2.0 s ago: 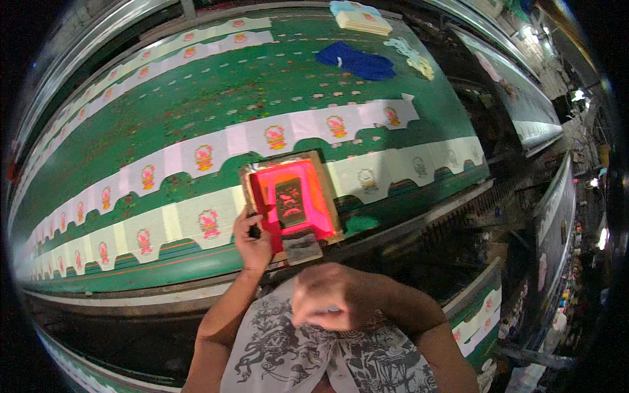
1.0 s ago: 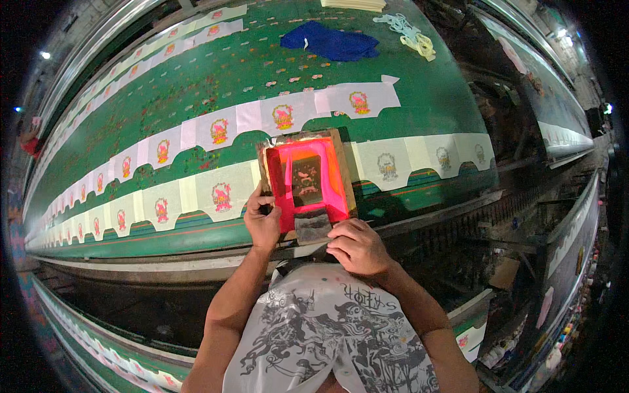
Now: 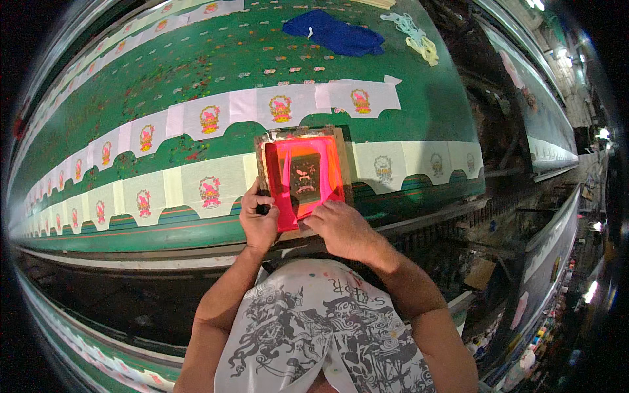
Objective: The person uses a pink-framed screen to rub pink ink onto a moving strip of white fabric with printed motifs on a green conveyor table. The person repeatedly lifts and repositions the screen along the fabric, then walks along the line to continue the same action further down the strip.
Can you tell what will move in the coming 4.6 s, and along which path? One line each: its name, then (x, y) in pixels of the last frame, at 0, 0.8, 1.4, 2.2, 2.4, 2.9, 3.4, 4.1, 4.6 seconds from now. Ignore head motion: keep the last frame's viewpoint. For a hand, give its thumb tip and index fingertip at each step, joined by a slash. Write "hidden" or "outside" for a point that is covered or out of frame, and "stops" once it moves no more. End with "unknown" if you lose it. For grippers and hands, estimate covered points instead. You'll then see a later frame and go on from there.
wooden printing screen with pink ink: (304, 180) (307, 182) (306, 183) (304, 181) (333, 175) (381, 172) (375, 172) (380, 175) (380, 173)
small grey squeegee: (314, 221) (306, 197) (308, 150) (310, 224) (338, 220) (390, 213) (388, 209) (388, 148) (394, 199)
left hand: (273, 208)/(270, 202) (271, 201)/(268, 195) (272, 201)/(268, 195) (276, 207)/(275, 195) (301, 203)/(302, 194) (350, 193)/(352, 185) (347, 195)/(349, 186) (353, 194)/(353, 183) (352, 193)/(353, 181)
right hand: (322, 233)/(309, 221) (310, 213)/(302, 197) (320, 159)/(305, 147) (320, 236)/(310, 223) (350, 232)/(343, 220) (400, 219)/(395, 212) (395, 220)/(389, 210) (396, 154)/(385, 142) (395, 211)/(385, 199)

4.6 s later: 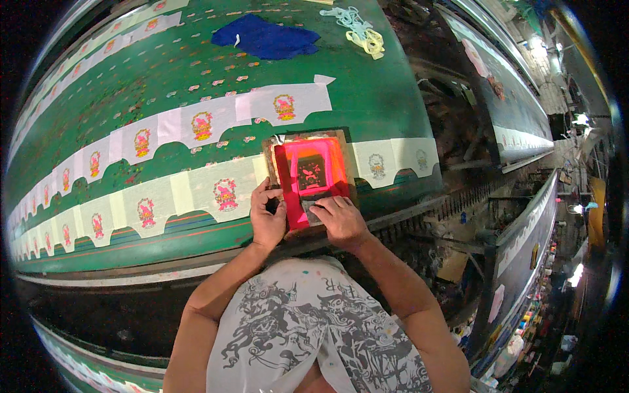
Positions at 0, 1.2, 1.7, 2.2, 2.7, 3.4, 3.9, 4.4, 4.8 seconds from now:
wooden printing screen with pink ink: (310, 181) (310, 180) (373, 168) (376, 168) (371, 170) (373, 169) (372, 169) (372, 168) (370, 165)
small grey squeegee: (318, 209) (320, 221) (383, 205) (385, 202) (387, 198) (377, 169) (380, 177) (378, 177) (380, 202)
left hand: (282, 204)/(280, 192) (277, 206)/(279, 195) (344, 191)/(351, 174) (347, 192)/(353, 176) (348, 190)/(345, 173) (351, 194)/(348, 172) (351, 192)/(348, 171) (351, 190)/(347, 168) (346, 189)/(347, 165)
right hand: (326, 220)/(314, 208) (329, 230)/(320, 219) (391, 214)/(388, 204) (394, 212)/(393, 201) (391, 205)/(382, 197) (381, 175)/(373, 163) (390, 181)/(377, 175) (380, 186)/(372, 172) (381, 210)/(374, 201)

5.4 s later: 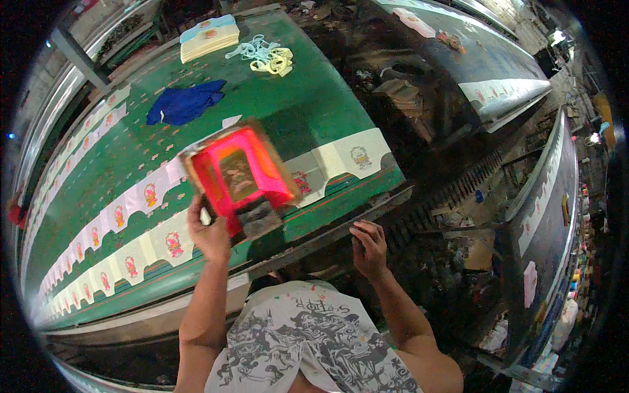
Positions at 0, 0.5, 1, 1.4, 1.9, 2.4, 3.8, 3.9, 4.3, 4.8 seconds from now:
wooden printing screen with pink ink: (239, 179) (149, 226) (147, 233) (164, 223) (297, 173) (355, 164) stops
small grey squeegee: (258, 218) (173, 250) (170, 258) (192, 258) (317, 212) (371, 197) (376, 187) (375, 181) (356, 144) (374, 180)
left hand: (222, 215)/(199, 196) (148, 262)/(129, 254) (146, 271)/(127, 263) (161, 266)/(141, 255) (277, 213)/(262, 191) (339, 195)/(337, 176) (340, 191)/(339, 183) stops
right hand: (353, 238)/(352, 229) (339, 247)/(335, 240) (359, 229)/(353, 222) (349, 206)/(341, 200) (367, 195)/(360, 176) (393, 183)/(393, 165) (386, 190)/(375, 184) (385, 181)/(374, 178) (364, 147)/(353, 141) (386, 180)/(372, 178)

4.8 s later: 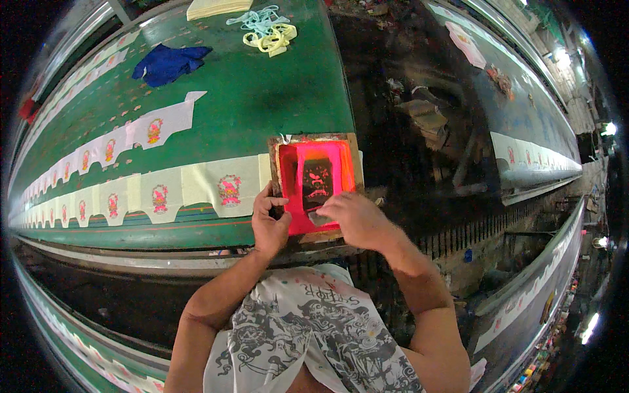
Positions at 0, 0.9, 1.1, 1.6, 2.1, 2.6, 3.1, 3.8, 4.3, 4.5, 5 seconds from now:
wooden printing screen with pink ink: (316, 187) (317, 184) (315, 180) (147, 184) (103, 241) (105, 250) (109, 250) (92, 253) (77, 223) stops
small grey squeegee: (324, 216) (321, 229) (324, 227) (173, 230) (126, 266) (130, 274) (135, 278) (116, 274) (93, 247) stops
left hand: (286, 213)/(286, 203) (288, 214)/(290, 197) (285, 211)/(287, 197) (143, 246)/(127, 236) (116, 288)/(107, 285) (123, 298)/(112, 295) (125, 300)/(114, 298) (109, 293)/(100, 295) (87, 262)/(80, 262) (89, 260)/(80, 261) (85, 259)/(76, 258)
right hand: (339, 222)/(323, 213) (328, 243)/(315, 229) (329, 245)/(325, 231) (391, 181)/(393, 171) (356, 169)/(359, 152) (359, 159)/(362, 146) (348, 148)/(339, 131) (271, 163)/(261, 135) (277, 158)/(275, 129) (281, 157)/(280, 128) (277, 152)/(276, 130)

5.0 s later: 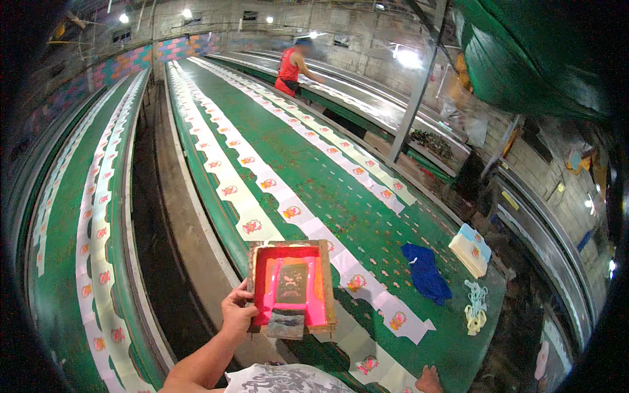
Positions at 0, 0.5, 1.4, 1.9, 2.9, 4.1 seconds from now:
wooden printing screen with pink ink: (291, 285) (286, 273) (256, 233) (237, 200) (218, 165) (198, 131)
small grey squeegee: (286, 323) (281, 313) (244, 269) (220, 228) (203, 185) (186, 143)
left hand: (259, 310)/(253, 298) (254, 295)/(248, 284) (223, 248)/(221, 239) (213, 214)/(212, 206) (202, 174)/(203, 169) (187, 136)/(189, 135)
right hand: (416, 379)/(425, 367) (422, 351)/(429, 342) (298, 256)/(299, 249) (251, 213)/(264, 207) (221, 173)/(235, 170) (200, 129)/(212, 132)

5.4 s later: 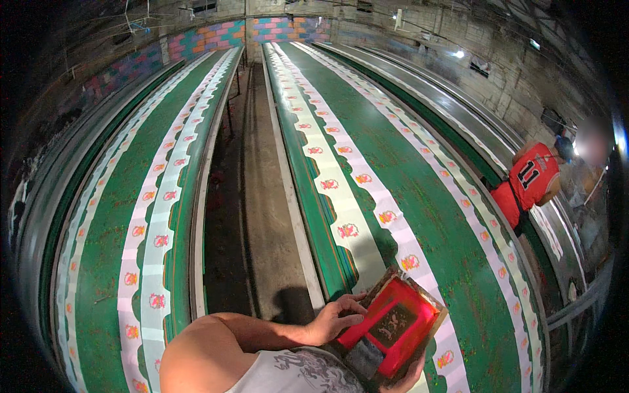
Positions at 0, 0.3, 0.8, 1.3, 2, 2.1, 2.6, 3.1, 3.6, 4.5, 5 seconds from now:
wooden printing screen with pink ink: (391, 326) (377, 284) (347, 211) (331, 182) (306, 130) (308, 129) (301, 116) (290, 94) (293, 90) (284, 73) (283, 71)
small grey squeegee: (364, 358) (352, 317) (324, 240) (313, 206) (291, 146) (293, 145) (289, 129) (277, 103) (282, 98) (274, 79) (274, 76)
left hand: (361, 319)/(364, 314) (346, 277)/(350, 274) (319, 205)/(324, 203) (305, 179)/(309, 178) (289, 131)/(294, 132) (289, 129)/(294, 130) (284, 117)/(287, 117) (277, 97)/(280, 98) (279, 91)/(281, 91) (275, 77)/(276, 76) (273, 72)/(274, 71)
right hand: (401, 355)/(423, 336) (384, 324)/(414, 306) (367, 245)/(380, 236) (356, 193)/(364, 195) (319, 132)/(328, 139) (322, 131)/(330, 138) (316, 118)/(321, 124) (297, 91)/(305, 98) (304, 91)/(309, 96) (287, 69)/(294, 75) (291, 72)/(295, 75)

